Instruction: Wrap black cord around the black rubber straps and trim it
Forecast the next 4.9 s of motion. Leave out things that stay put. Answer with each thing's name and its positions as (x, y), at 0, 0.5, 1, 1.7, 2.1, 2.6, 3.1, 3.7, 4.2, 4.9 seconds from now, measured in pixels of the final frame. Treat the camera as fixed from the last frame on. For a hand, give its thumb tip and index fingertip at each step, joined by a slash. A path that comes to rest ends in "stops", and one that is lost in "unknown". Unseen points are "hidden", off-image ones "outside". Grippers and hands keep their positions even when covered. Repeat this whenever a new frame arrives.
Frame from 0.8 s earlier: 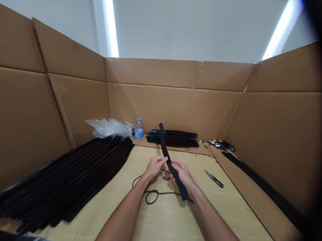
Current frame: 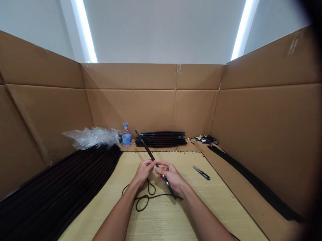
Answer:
right hand: (156, 169)/(158, 165) (158, 166)/(161, 164) (156, 171)/(157, 162) (156, 172)/(157, 167) (160, 161)/(160, 163) (161, 160)/(162, 164) (156, 174)/(161, 165) (157, 170)/(158, 163) (161, 165)/(161, 164) (159, 173)/(163, 164)

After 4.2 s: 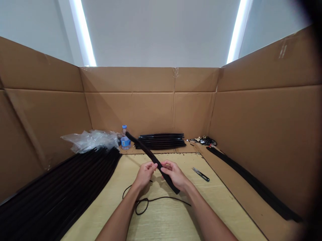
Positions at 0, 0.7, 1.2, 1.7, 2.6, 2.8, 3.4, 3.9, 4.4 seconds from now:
black rubber strap: (154, 159) (157, 159) (158, 158) (158, 158) (160, 158) (160, 158) (161, 159) (161, 158) (161, 161)
left hand: (157, 163)/(155, 170) (160, 166)/(158, 172) (161, 165)/(158, 170) (162, 163)/(162, 168) (161, 161)/(162, 165) (162, 161)/(162, 165) (163, 163)/(163, 168) (162, 161)/(162, 167) (161, 163)/(158, 170)
right hand: (160, 168)/(161, 166) (159, 176)/(162, 167) (157, 172)/(158, 160) (158, 169)/(161, 166) (164, 159)/(164, 171) (164, 159)/(163, 169) (164, 159)/(163, 171) (164, 157)/(164, 173) (165, 158)/(161, 173)

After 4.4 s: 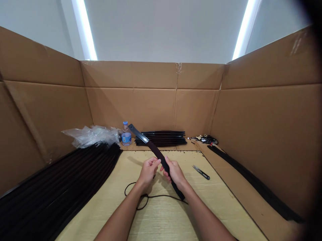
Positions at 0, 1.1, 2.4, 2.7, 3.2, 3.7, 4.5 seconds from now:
right hand: (166, 155)/(161, 170) (161, 159)/(163, 173) (166, 155)/(161, 168) (163, 160)/(161, 168) (162, 161)/(161, 169) (161, 162)/(160, 166) (163, 159)/(162, 168)

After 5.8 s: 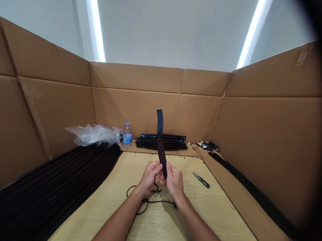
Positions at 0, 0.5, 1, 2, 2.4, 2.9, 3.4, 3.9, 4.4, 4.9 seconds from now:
right hand: (168, 161)/(162, 177) (167, 162)/(162, 177) (167, 162)/(162, 177) (168, 164)/(162, 178) (167, 162)/(162, 178) (167, 162)/(161, 178) (160, 165)/(156, 175) (157, 167)/(155, 168) stops

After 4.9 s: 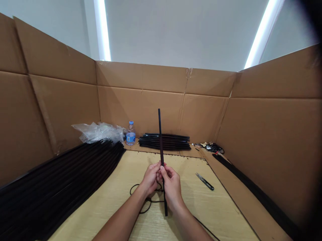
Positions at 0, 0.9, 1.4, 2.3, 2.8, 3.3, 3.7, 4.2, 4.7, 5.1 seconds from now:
black rubber strap: (163, 161) (164, 159) (164, 160) (164, 163) (168, 163) (170, 162) (172, 161) (171, 162) (170, 166) (173, 162)
left hand: (163, 163)/(164, 165) (163, 162)/(161, 169) (163, 162)/(160, 169) (164, 162)/(162, 169) (167, 164)/(166, 166) (170, 164)/(170, 167) (171, 166)/(172, 171) (171, 165)/(171, 170) (169, 164)/(167, 168) (172, 165)/(171, 171)
right hand: (161, 167)/(159, 168) (166, 163)/(161, 172) (166, 163)/(161, 173) (166, 163)/(162, 173) (168, 161)/(165, 171) (171, 162)/(168, 175) (172, 162)/(169, 177) (170, 163)/(169, 175) (167, 162)/(167, 171) (171, 163)/(172, 173)

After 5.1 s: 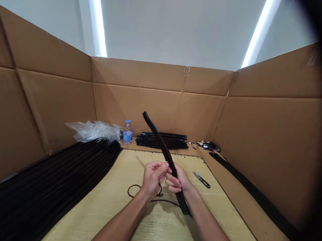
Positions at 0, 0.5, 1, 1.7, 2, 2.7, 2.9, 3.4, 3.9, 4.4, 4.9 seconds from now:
black rubber strap: (170, 161) (171, 160) (171, 157) (170, 155) (169, 156) (165, 157) (164, 157) (157, 158) (155, 162) (158, 169) (156, 164)
black cord: (152, 200) (155, 199) (156, 199) (159, 199) (158, 198) (154, 199) (153, 199) (147, 200) stops
left hand: (169, 164)/(168, 170) (172, 168)/(171, 174) (174, 173)/(171, 178) (174, 174)/(172, 179) (174, 172)/(170, 179) (167, 163)/(163, 167) (165, 161)/(161, 167) (157, 159)/(152, 165) (157, 164)/(155, 165) (157, 166)/(153, 171) (159, 164)/(155, 170)
right hand: (168, 162)/(169, 172) (170, 163)/(172, 175) (173, 163)/(172, 177) (176, 164)/(169, 175) (174, 163)/(169, 176) (169, 159)/(169, 171) (167, 161)/(166, 170) (160, 164)/(158, 161) (156, 171)/(159, 171) (155, 181)/(157, 175) (156, 172)/(157, 172)

